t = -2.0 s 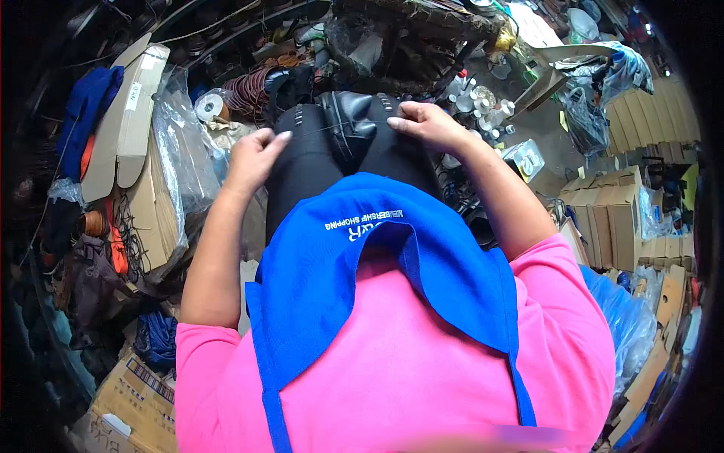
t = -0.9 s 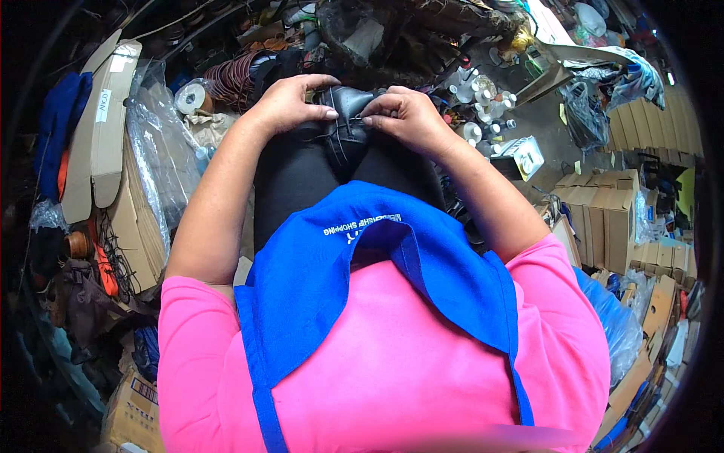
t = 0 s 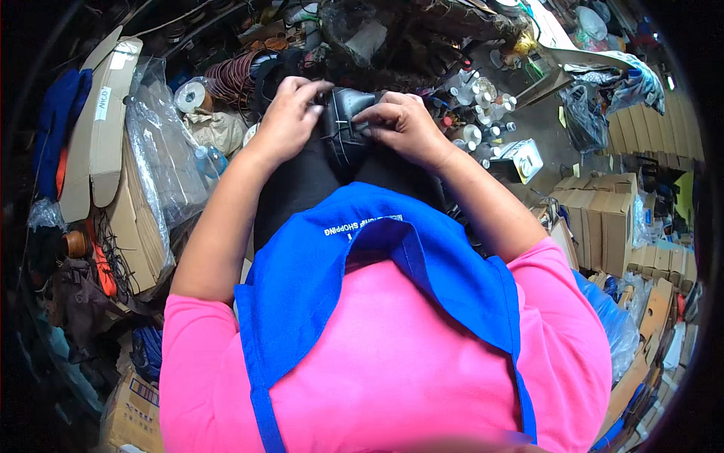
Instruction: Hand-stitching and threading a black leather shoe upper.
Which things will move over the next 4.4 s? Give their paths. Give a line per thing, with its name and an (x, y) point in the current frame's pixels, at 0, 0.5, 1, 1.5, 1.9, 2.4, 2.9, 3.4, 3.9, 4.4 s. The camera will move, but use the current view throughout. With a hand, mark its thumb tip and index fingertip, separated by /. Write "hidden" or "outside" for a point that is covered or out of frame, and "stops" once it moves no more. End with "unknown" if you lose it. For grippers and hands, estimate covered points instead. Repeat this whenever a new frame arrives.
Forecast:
steel sewing needle: (344, 122) (343, 123) (342, 122) (342, 122) (338, 123) hidden hidden hidden (339, 126) (236, 160)
steel sewing needle: hidden (333, 123) (334, 125) (337, 124) (349, 121) (362, 117) (360, 117) (357, 118) (347, 126) (408, 118)
thin dark stitching thread: (345, 139) (348, 140) (348, 140) (348, 140) (347, 139) (349, 139) (359, 117) (348, 139) (346, 143) (331, 133)
left hand: (316, 110)/(328, 87) (318, 130)/(323, 122) (318, 128)/(326, 118) (316, 133)/(330, 122) (320, 129)/(330, 118) (321, 132)/(331, 120) (326, 129)/(335, 116) (320, 130)/(330, 116) (332, 132)/(331, 121) (239, 161)/(234, 157)
right hand: (366, 131)/(359, 122) (368, 119)/(359, 115) (367, 121)/(360, 117) (369, 124)/(355, 115) (363, 126)/(353, 114) (386, 117)/(385, 106) (352, 79)/(354, 72) (365, 123)/(358, 108) (352, 129)/(353, 119) (417, 123)/(423, 124)

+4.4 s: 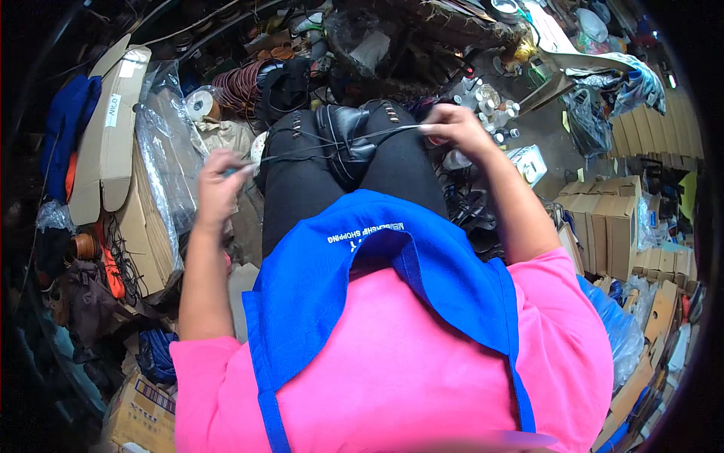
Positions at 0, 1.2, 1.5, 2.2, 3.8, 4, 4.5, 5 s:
black leather shoe: (345, 142) (345, 142) (345, 142) (349, 137) (366, 143) (367, 142) (365, 143) (361, 144)
steel sewing needle: (412, 127) hidden hidden hidden (381, 148) (389, 139) (378, 146) (364, 147)
thin dark stitching thread: (337, 143) (347, 139) (336, 141) hidden (367, 151) (369, 150) (365, 156) (360, 162)
left hand: (247, 170)/(242, 166) (298, 168)/(297, 139) (286, 153)/(265, 169) (323, 125)/(314, 85) (355, 132)/(356, 105) (356, 131)/(357, 104) (354, 133)/(354, 104) (350, 129)/(350, 100)
right hand: (421, 131)/(427, 132) (398, 157)/(389, 127) (396, 137)/(416, 145) (367, 122)/(357, 101) (396, 151)/(395, 143) (401, 145)/(400, 138) (388, 150)/(384, 141) (377, 151)/(377, 140)

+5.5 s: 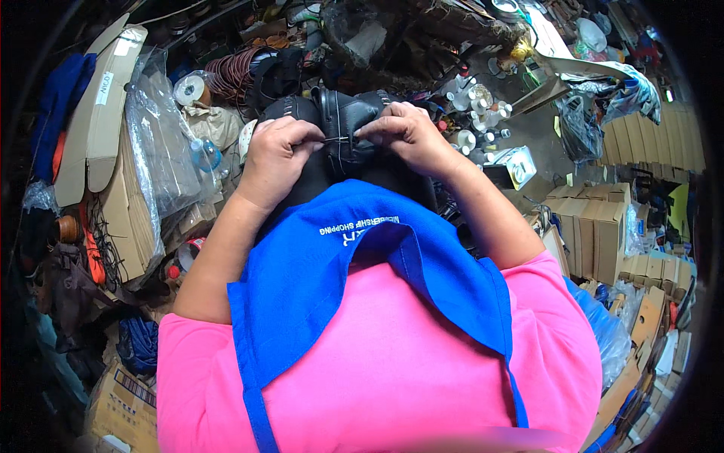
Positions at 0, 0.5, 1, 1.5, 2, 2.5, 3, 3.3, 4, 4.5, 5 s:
steel sewing needle: (333, 140) (337, 141) (342, 138) (346, 131) (349, 124) (394, 89) (446, 54) (438, 56) (416, 64) (393, 73) (389, 44)
steel sewing needle: (344, 137) (345, 138) (348, 135) (340, 132) (332, 129) hidden hidden hidden hidden hidden hidden
thin dark stitching thread: (344, 155) (345, 155) (346, 156) (345, 152) (340, 147) (332, 137) (321, 124) (318, 127) hidden hidden (337, 135)
left hand: (310, 142)/(321, 128) (323, 144)/(330, 134) (318, 143)/(334, 132) (332, 140)/(332, 125) (326, 137)/(318, 131) (317, 134)/(320, 130) (132, 138)/(136, 136) (145, 135)/(184, 148) (376, 134)/(378, 118) (386, 93)/(389, 94) (365, 78)/(375, 77)
right hand: (383, 142)/(361, 134) (380, 137)/(360, 132) (374, 136)/(360, 126) (357, 137)/(350, 124) (357, 127)/(364, 124) (360, 127)/(359, 126) (464, 51)/(456, 51) (495, 25)/(450, 40) (441, 32)/(395, 11) (435, 23)/(387, 7) (445, 30)/(372, 30)

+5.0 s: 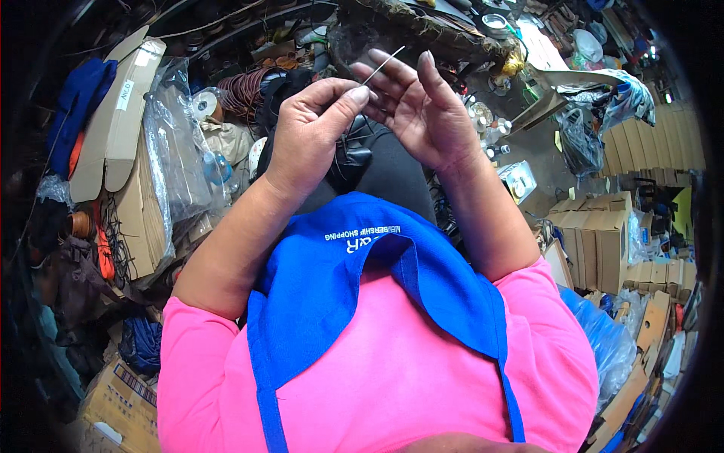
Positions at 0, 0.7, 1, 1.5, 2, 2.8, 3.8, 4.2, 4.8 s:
black leather shoe: (352, 149) (352, 149) (352, 149) (352, 149) (340, 136) (347, 140) stops
steel sewing needle: (382, 66) hidden hidden hidden hidden (358, 139) (344, 143) stops
thin dark stitching thread: (342, 153) (306, 138) (375, 147) (333, 147) (371, 146) (346, 150) (347, 159) (344, 166) (347, 165)
left hand: (362, 96)/(372, 96) (60, 176)/(59, 167) (121, 174)/(114, 155) (294, 158)/(277, 168) (315, 136)/(322, 99) (331, 136)/(339, 105) (335, 138)/(338, 108) (309, 144)/(319, 131) (318, 145)/(330, 135)
right hand: (433, 50)/(370, 53) (507, 150)/(506, 137) (506, 158)/(514, 142) (378, 139)/(396, 148) (404, 135)/(389, 119) (372, 143)/(367, 135) (357, 148)/(360, 140) (369, 144)/(357, 136) (369, 141)/(357, 134)

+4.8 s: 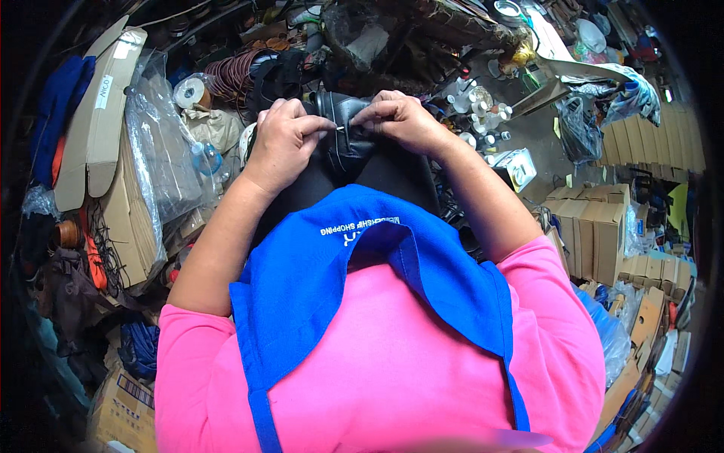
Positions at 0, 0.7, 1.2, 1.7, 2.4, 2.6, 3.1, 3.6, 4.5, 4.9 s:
black leather shoe: (346, 131) (343, 132) (342, 131) (343, 133) (346, 147) (346, 147) (346, 147) (346, 147) (355, 138) (353, 138)
steel sewing needle: (342, 128) (333, 128) (326, 128) (295, 142) (243, 170) (226, 180) hidden hidden hidden hidden
steel sewing needle: (335, 129) (344, 124) (350, 120) (371, 126) (403, 137) (412, 141) hidden hidden hidden (373, 147)
thin dark stitching thread: (343, 151) (341, 148) (342, 138) (336, 139) (326, 142) (323, 143) (336, 141) (335, 143) (351, 145) (347, 151)
left hand: (314, 134)/(327, 123) (324, 135)/(326, 118) (317, 128)/(315, 121) (317, 145)/(320, 142) (253, 112)/(278, 128) (211, 188)/(203, 178) (231, 148)/(244, 126) (275, 151)/(251, 165) (338, 131)/(347, 100) (335, 128)/(336, 102)
right hand: (369, 129)/(356, 122) (355, 130)/(347, 119) (358, 125)/(365, 121) (364, 137)/(358, 132) (370, 68)/(355, 87) (422, 150)/(425, 143) (422, 150)/(419, 123) (390, 140)/(416, 147) (376, 121)/(362, 99) (389, 154)/(385, 148)

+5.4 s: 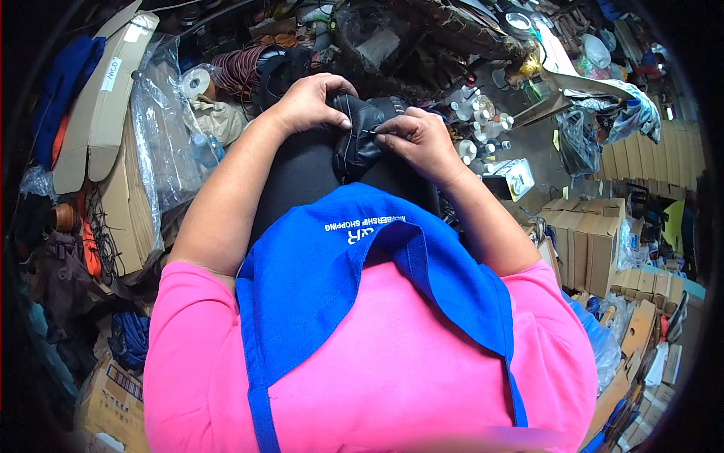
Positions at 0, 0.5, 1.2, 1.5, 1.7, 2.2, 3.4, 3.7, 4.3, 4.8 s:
steel sewing needle: hidden hidden hidden hidden hidden (338, 135) (359, 130) (364, 129) hidden hidden
steel sewing needle: (369, 133) (372, 134) (368, 130) (347, 133) (347, 134) (349, 135) (339, 133) (336, 133) hidden hidden
thin dark stitching thread: (354, 144) (355, 145) (355, 143) (337, 141) (324, 140) (351, 152) (344, 149) (350, 141) (339, 132) (372, 137)
left hand: (343, 127)/(353, 97) (344, 128)/(353, 98) (344, 128)/(354, 97) (334, 119)/(343, 94) (302, 116)/(321, 97) (319, 140)/(328, 132) (336, 138)/(333, 126) (322, 137)/(317, 130) (267, 142)/(274, 140) (258, 81)/(285, 108)
right hand: (384, 139)/(384, 130) (385, 138)/(383, 129) (378, 137)/(376, 125) (369, 145)/(370, 136) (379, 147)/(365, 136) (393, 134)/(365, 128) (358, 132)/(360, 123) (374, 131)/(378, 126) (418, 127)/(412, 120) (435, 35)/(415, 60)

